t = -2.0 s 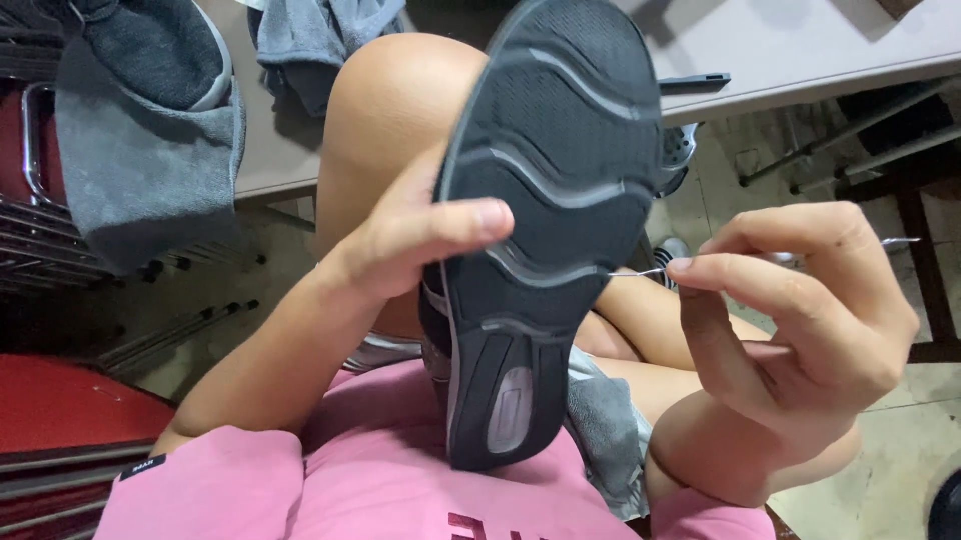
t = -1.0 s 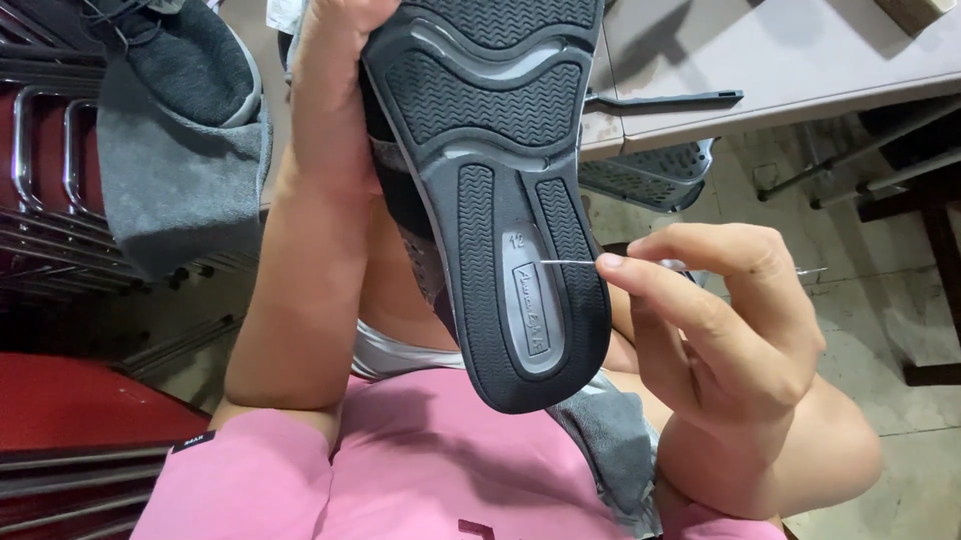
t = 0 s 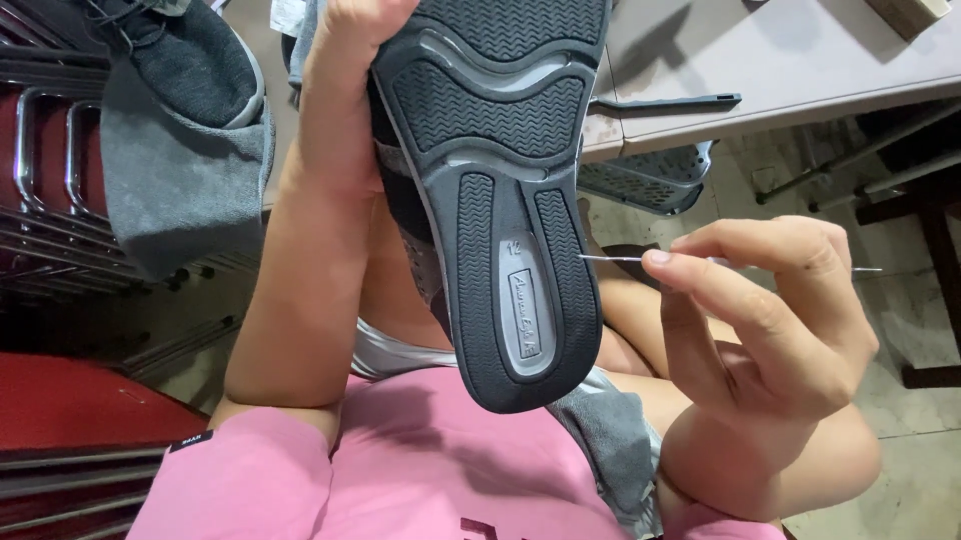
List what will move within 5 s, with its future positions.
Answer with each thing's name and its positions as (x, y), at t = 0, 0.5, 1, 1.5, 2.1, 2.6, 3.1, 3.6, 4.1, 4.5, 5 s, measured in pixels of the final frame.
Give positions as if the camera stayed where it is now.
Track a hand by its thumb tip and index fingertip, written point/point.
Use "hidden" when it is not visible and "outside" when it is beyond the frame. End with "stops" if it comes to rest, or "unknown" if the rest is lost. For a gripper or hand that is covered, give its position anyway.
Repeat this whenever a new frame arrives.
black and gray sneaker: (490, 147) (489, 152) (492, 154) (494, 156) (571, 302) (575, 315) (575, 311) (568, 310) (549, 318) stops
double-ended metal pick: (724, 262) (645, 310) (668, 306) (657, 296) (703, 363) (705, 354) (718, 347) (692, 363) (662, 392) stops
left hand: outside outside outside (410, 9)/outside (532, 160)/(606, 199) (557, 192)/(619, 219) (556, 195)/(622, 222) (557, 195)/(620, 214) (537, 245)/(614, 199) (534, 257)/(604, 208) (536, 258)/(601, 215)
right hand: (683, 253)/(661, 264) (605, 323)/(552, 321) (632, 309)/(568, 323) (619, 292)/(570, 304) (641, 397)/(604, 384) (648, 391)/(583, 371) (660, 362)/(591, 364) (629, 389)/(576, 376) (612, 433)/(565, 387) (605, 407)/(564, 385) (614, 412)/(570, 395)

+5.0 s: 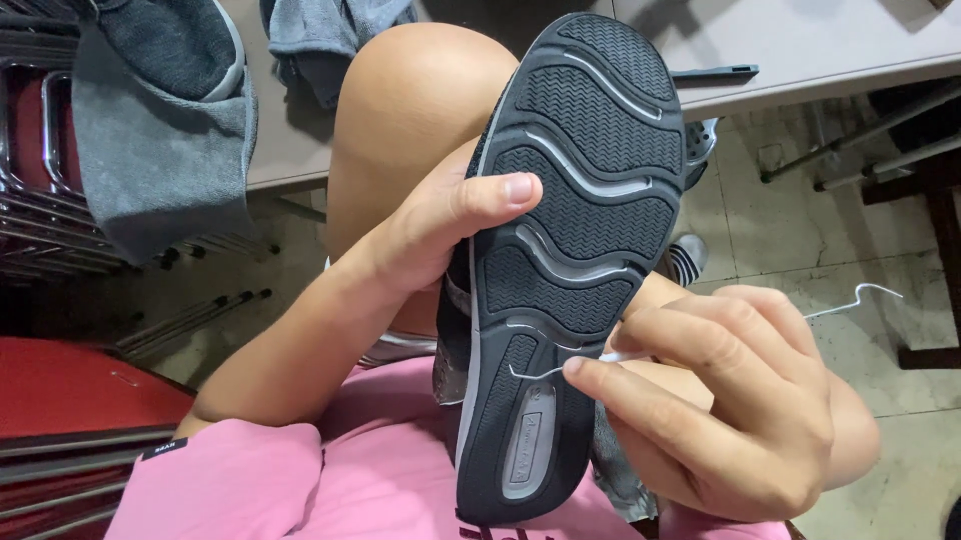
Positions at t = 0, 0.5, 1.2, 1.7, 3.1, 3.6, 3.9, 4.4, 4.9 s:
black and gray sneaker: (559, 274) (557, 275) (555, 279) (554, 278) (557, 281) (550, 241) (555, 264) stops
double-ended metal pick: (706, 337) (673, 342) (692, 328) (673, 312) (741, 282) (756, 264) (771, 241) (781, 228) (789, 223)
left hand: (535, 184)/(599, 160) (533, 184)/(602, 154) (535, 186)/(601, 164) (533, 187)/(597, 160) (527, 197)/(582, 168) (503, 153)/(537, 87) (509, 193)/(553, 156) (500, 191)/(553, 152) (508, 189)/(556, 154)
right hand: (645, 368)/(589, 358) (634, 375)/(588, 374) (617, 342)/(583, 354) (623, 347)/(575, 350) (677, 269)/(661, 271) (690, 271)/(673, 282) (708, 238)/(684, 247) (720, 221)/(691, 235) (726, 219)/(692, 235)

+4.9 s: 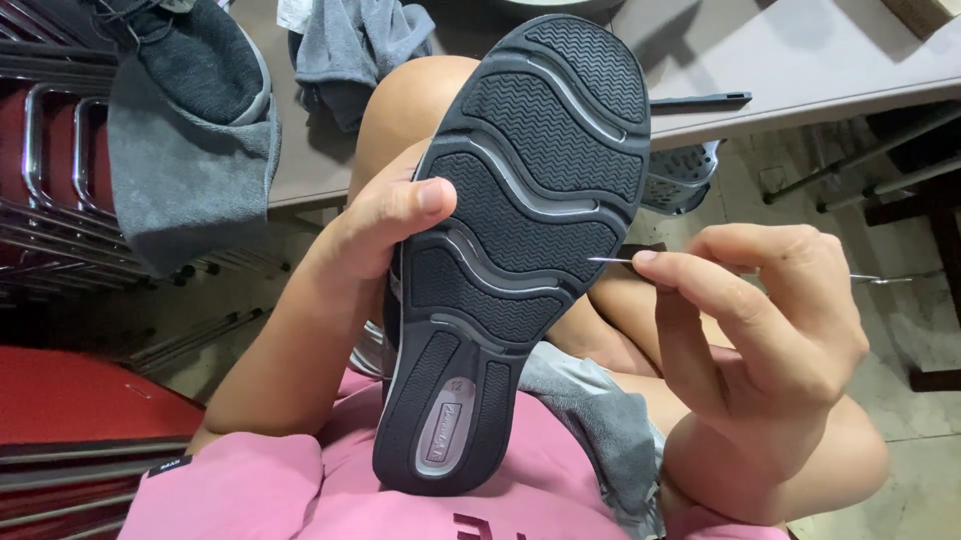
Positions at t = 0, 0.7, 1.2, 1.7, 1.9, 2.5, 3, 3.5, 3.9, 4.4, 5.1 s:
double-ended metal pick: (748, 270) (729, 268) (747, 269) (759, 274) (754, 279) (767, 274) (773, 271) (784, 265) (782, 256) (775, 252) (715, 272)
right hand: (691, 252)/(648, 263) (673, 248)/(634, 258) (687, 253)/(652, 263) (688, 261)/(661, 275) (681, 270)/(655, 284) (696, 264)/(666, 277) (695, 265)/(664, 275) (712, 247)/(679, 261) (726, 232)/(690, 241) (717, 234)/(688, 236) (654, 262)/(621, 269)

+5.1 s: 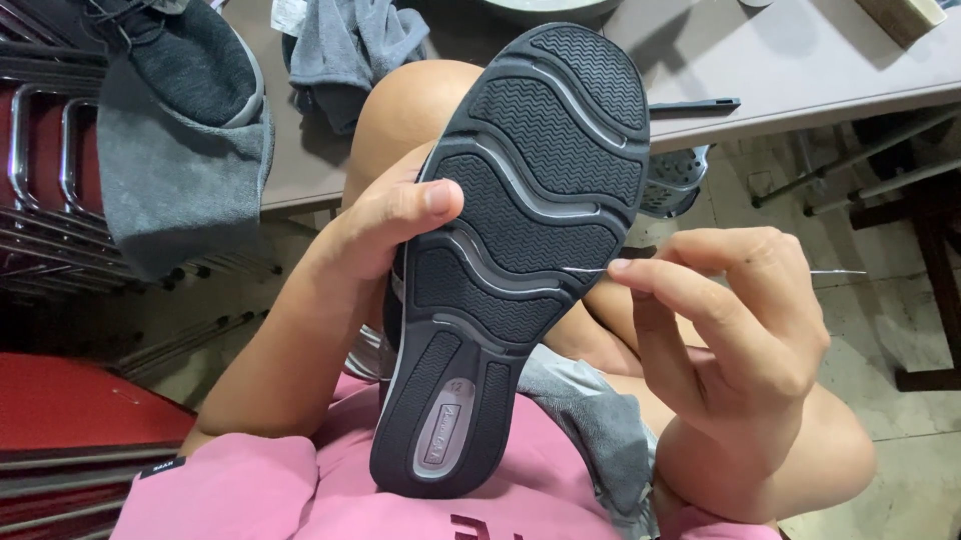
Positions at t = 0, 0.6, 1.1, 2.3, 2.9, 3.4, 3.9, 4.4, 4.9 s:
black and gray sneaker: (505, 272) (501, 272) (475, 259) (459, 251) (463, 254) stops
double-ended metal pick: (715, 272) (696, 274) (689, 243) (669, 228) (665, 223) (652, 223) (643, 223) (639, 218) (644, 208)
left hand: (459, 191)/(541, 158) (458, 191)/(536, 164) (439, 151)/(515, 143) (435, 105)/(540, 133) (446, 113)/(537, 147) (449, 118)/(535, 152) (453, 120)/(538, 149) (455, 116)/(545, 140) (462, 117)/(546, 145)
right hand: (655, 263)/(623, 269) (631, 264)/(602, 268) (612, 240)/(577, 237) (604, 222)/(550, 209) (605, 215)/(551, 202) (596, 219)/(545, 198) (593, 223)/(538, 200) (597, 216)/(536, 193) (606, 200)/(551, 178)

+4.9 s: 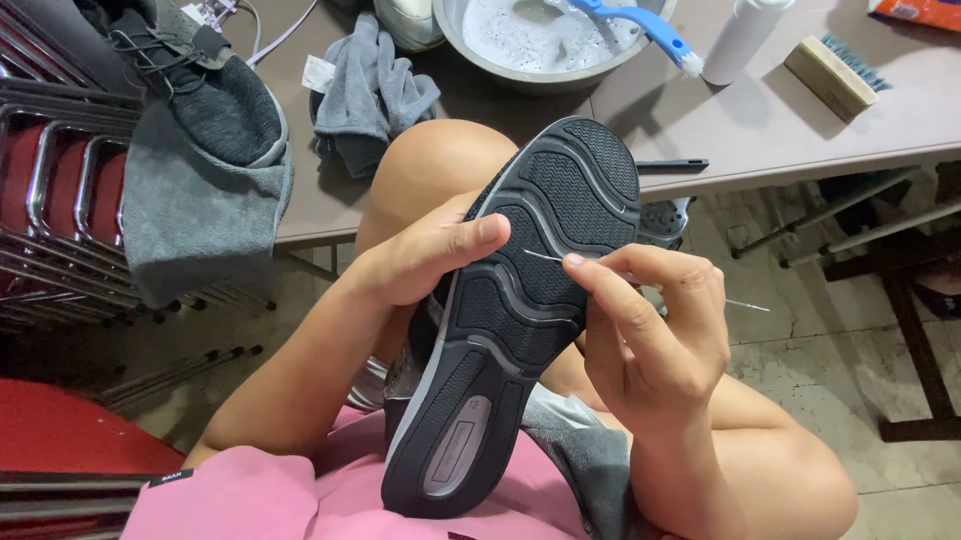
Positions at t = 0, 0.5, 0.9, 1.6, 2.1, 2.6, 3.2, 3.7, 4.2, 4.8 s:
double-ended metal pick: (646, 280) (649, 284) (649, 284) (650, 285) (657, 286) (650, 291) (651, 296) (697, 309) (737, 314) (657, 306)
left hand: (504, 222)/(558, 218) (506, 225)/(559, 221) (505, 227)/(557, 221) (510, 226)/(559, 224) (509, 224)/(564, 225) (509, 227)/(565, 219) (507, 229)/(563, 223) (509, 229)/(564, 221) (510, 227)/(566, 222) (470, 184)/(566, 236)
right hand: (614, 270)/(575, 262) (609, 274)/(572, 264) (613, 273)/(572, 266) (613, 273)/(572, 266) (619, 274)/(579, 270) (612, 282)/(573, 279) (603, 285)/(570, 285) (632, 309)/(598, 314) (671, 320)/(644, 325) (602, 300)/(571, 289)

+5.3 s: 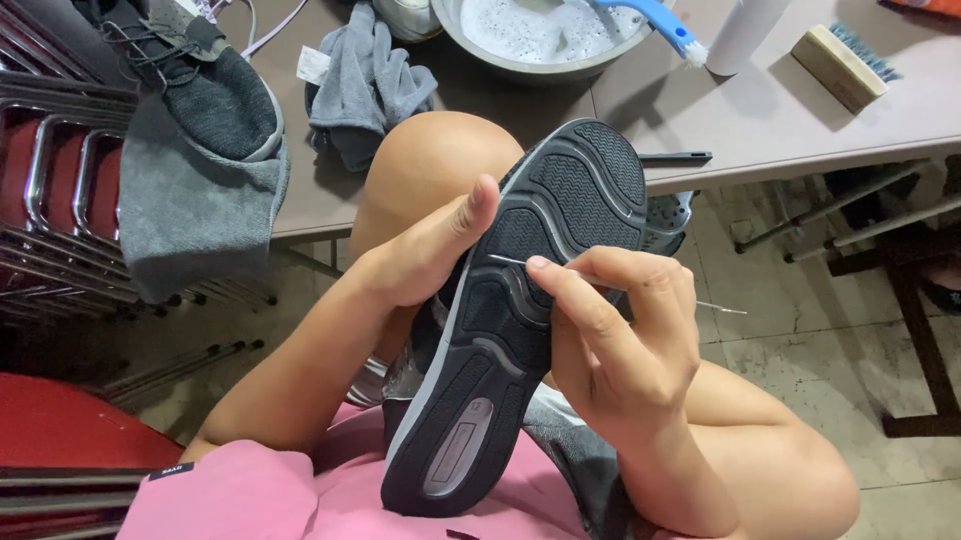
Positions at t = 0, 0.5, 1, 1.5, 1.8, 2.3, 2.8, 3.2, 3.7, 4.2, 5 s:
black and gray sneaker: (510, 315) (512, 314) (513, 314) (511, 314) (511, 314) (510, 313) (511, 314) (524, 296) (641, 206) (748, 191) (843, 142)
double-ended metal pick: (617, 283) (646, 246) (707, 290) (766, 306) (767, 305) (766, 301) (766, 302) (709, 312) (724, 291) (849, 265) hidden
left hand: (486, 179)/(582, 217) (498, 188)/(574, 247) (513, 193)/(573, 249) (511, 195)/(568, 242) (505, 197)/(564, 239) (503, 198)/(569, 231) (469, 226)/(570, 204) (531, 199)/(568, 203) (733, 43)/(705, 39) (631, 204)/(590, 228) (665, 205)/(711, 147)
right hand: (583, 279)/(538, 262) (618, 231)/(577, 221) (651, 278)/(617, 274) (702, 300)/(670, 298) (715, 297)/(681, 295) (713, 289)/(681, 283) (708, 293)/(676, 284) (642, 313)/(662, 296) (660, 299)/(715, 276) (823, 273)/(814, 255) (858, 230)/(885, 154)

